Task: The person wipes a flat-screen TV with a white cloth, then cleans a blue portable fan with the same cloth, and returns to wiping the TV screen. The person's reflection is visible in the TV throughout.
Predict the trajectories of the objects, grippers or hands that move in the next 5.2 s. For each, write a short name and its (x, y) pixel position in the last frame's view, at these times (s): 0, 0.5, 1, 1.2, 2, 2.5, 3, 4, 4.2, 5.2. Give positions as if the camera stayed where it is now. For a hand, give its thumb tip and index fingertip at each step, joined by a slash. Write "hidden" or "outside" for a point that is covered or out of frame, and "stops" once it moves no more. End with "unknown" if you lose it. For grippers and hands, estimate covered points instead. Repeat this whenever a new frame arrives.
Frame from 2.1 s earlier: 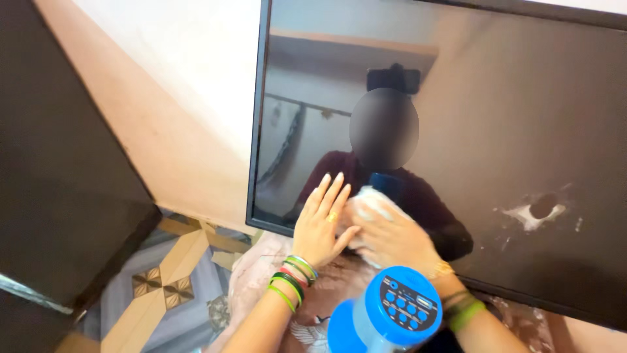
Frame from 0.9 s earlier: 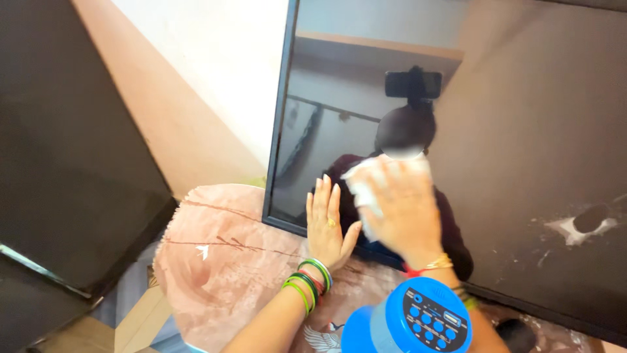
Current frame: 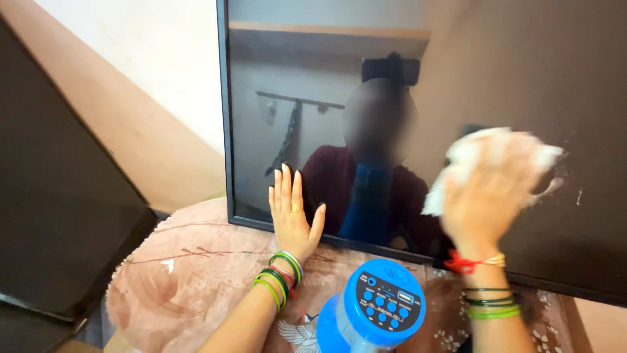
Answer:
white cloth: (482, 165) (458, 168) (417, 181) (385, 196) (441, 172) (563, 172) (531, 160) (514, 164) (470, 172) (503, 159)
right hand: (449, 173)/(481, 141) (421, 182)/(445, 142) (390, 198)/(404, 157) (372, 215)/(370, 180) (413, 181)/(443, 158) (544, 177)/(597, 160) (500, 165)/(556, 139) (476, 167)/(526, 140) (434, 181)/(469, 145) (461, 169)/(509, 133)

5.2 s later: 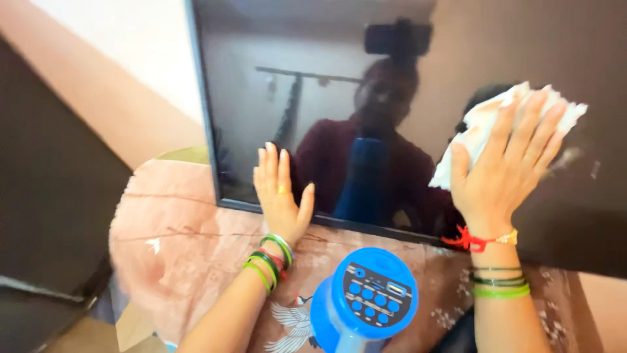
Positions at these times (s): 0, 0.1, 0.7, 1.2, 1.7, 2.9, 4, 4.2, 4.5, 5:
white cloth: (502, 129) (524, 126) (459, 121) (472, 153) (515, 126) (498, 134) (544, 139) (456, 146) (346, 193) (586, 121)
left hand: (311, 185)/(283, 150) (309, 183)/(281, 150) (288, 187)/(255, 154) (333, 185)/(307, 150) (303, 186)/(273, 152) (313, 188)/(285, 153) (307, 190)/(278, 156) stops
right hand: (455, 142)/(509, 99) (476, 135)/(537, 93) (418, 136)/(463, 89) (434, 163)/(474, 118) (474, 133)/(539, 97) (457, 141)/(517, 102) (529, 139)/(564, 129) (420, 166)/(446, 122) (341, 221)/(329, 180) (545, 129)/(622, 94)

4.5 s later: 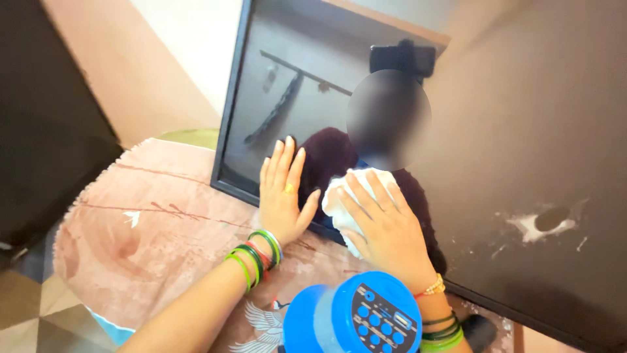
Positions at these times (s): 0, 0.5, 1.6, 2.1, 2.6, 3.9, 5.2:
white cloth: (358, 204) (602, 189) (352, 201) (577, 188) (606, 214) hidden (612, 222)
right hand: (345, 230)/(344, 187) (563, 187)/outside (338, 226)/(336, 187) (558, 188)/outside (614, 212)/outside unknown

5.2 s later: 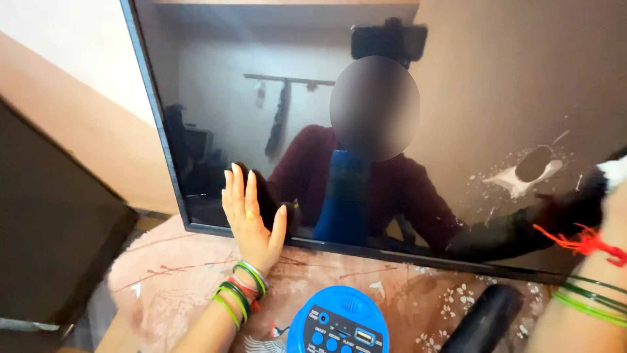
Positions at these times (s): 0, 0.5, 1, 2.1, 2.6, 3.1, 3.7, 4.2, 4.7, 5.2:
white cloth: (614, 173) (458, 144) (183, 124) hidden (612, 279) (429, 217) (193, 138) (414, 123) (401, 120) (389, 118)
left hand: (283, 207)/(251, 172) (284, 216)/(251, 179) (299, 227)/(263, 193) (282, 219)/(251, 179) (281, 221)/(250, 181) (287, 224)/(258, 183) (268, 230)/(219, 198) (273, 219)/(219, 190) (262, 213)/(207, 186) (267, 214)/(221, 181)
right hand: (544, 139)/(578, 121) (389, 172)/(395, 140) (201, 168)/(155, 142) unknown

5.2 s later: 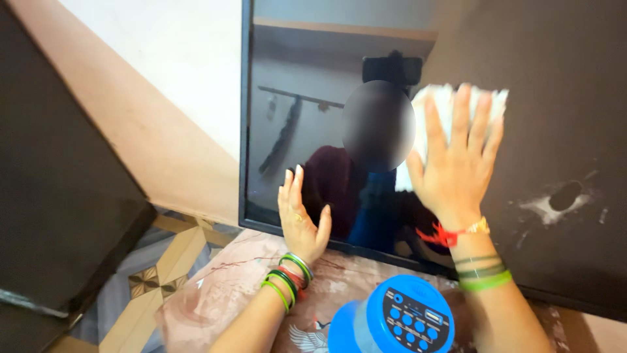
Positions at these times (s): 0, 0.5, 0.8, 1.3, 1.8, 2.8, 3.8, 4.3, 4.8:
white cloth: (449, 129) (568, 228) (379, 211) (294, 134) (597, 193) (484, 190) (423, 203) (495, 193) (574, 182)
left hand: (327, 206)/(297, 174) (329, 207)/(298, 174) (329, 209)/(298, 177) (335, 217)/(309, 192) (330, 205)/(297, 175) (327, 201)/(300, 165) (333, 199)/(311, 169) (327, 198)/(306, 168) (326, 196)/(304, 167)
right hand: (413, 144)/(441, 96) (534, 219)/(595, 202) (364, 227)/(366, 187) (296, 168)/(274, 143) (592, 195)/outside (453, 199)/(468, 163) (398, 218)/(405, 182) unknown

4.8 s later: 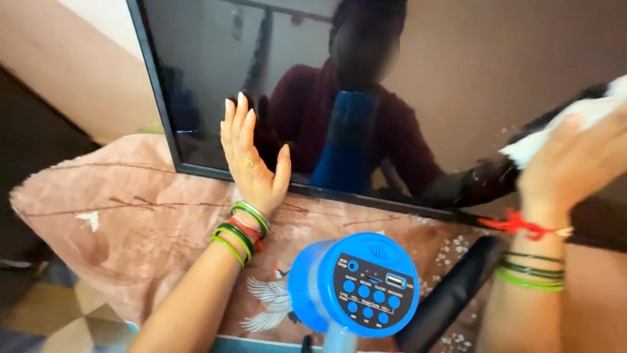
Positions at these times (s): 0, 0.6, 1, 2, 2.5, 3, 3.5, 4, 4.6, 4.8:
white cloth: (573, 123) (447, 130) (560, 127) (516, 119) (563, 120) (510, 76) (503, 141) (323, 289) (299, 286) (312, 256)
left hand: (283, 146)/(250, 109) (283, 154)/(249, 118) (292, 151)/(257, 116) (274, 145)/(264, 110) (293, 142)/(287, 107) (248, 145)/(232, 110) (295, 145)/(287, 108) (287, 146)/(276, 111) (280, 156)/(264, 118) (272, 188)/(254, 155)
right hand: (572, 122)/outside (406, 150)/(428, 101) (544, 130)/(616, 101) (502, 121)/(567, 93) (540, 124)/(621, 94) (471, 90)/(529, 40) (530, 148)/(515, 112) (323, 334)/(307, 263) (284, 270)/(297, 242) (290, 233)/(305, 228)

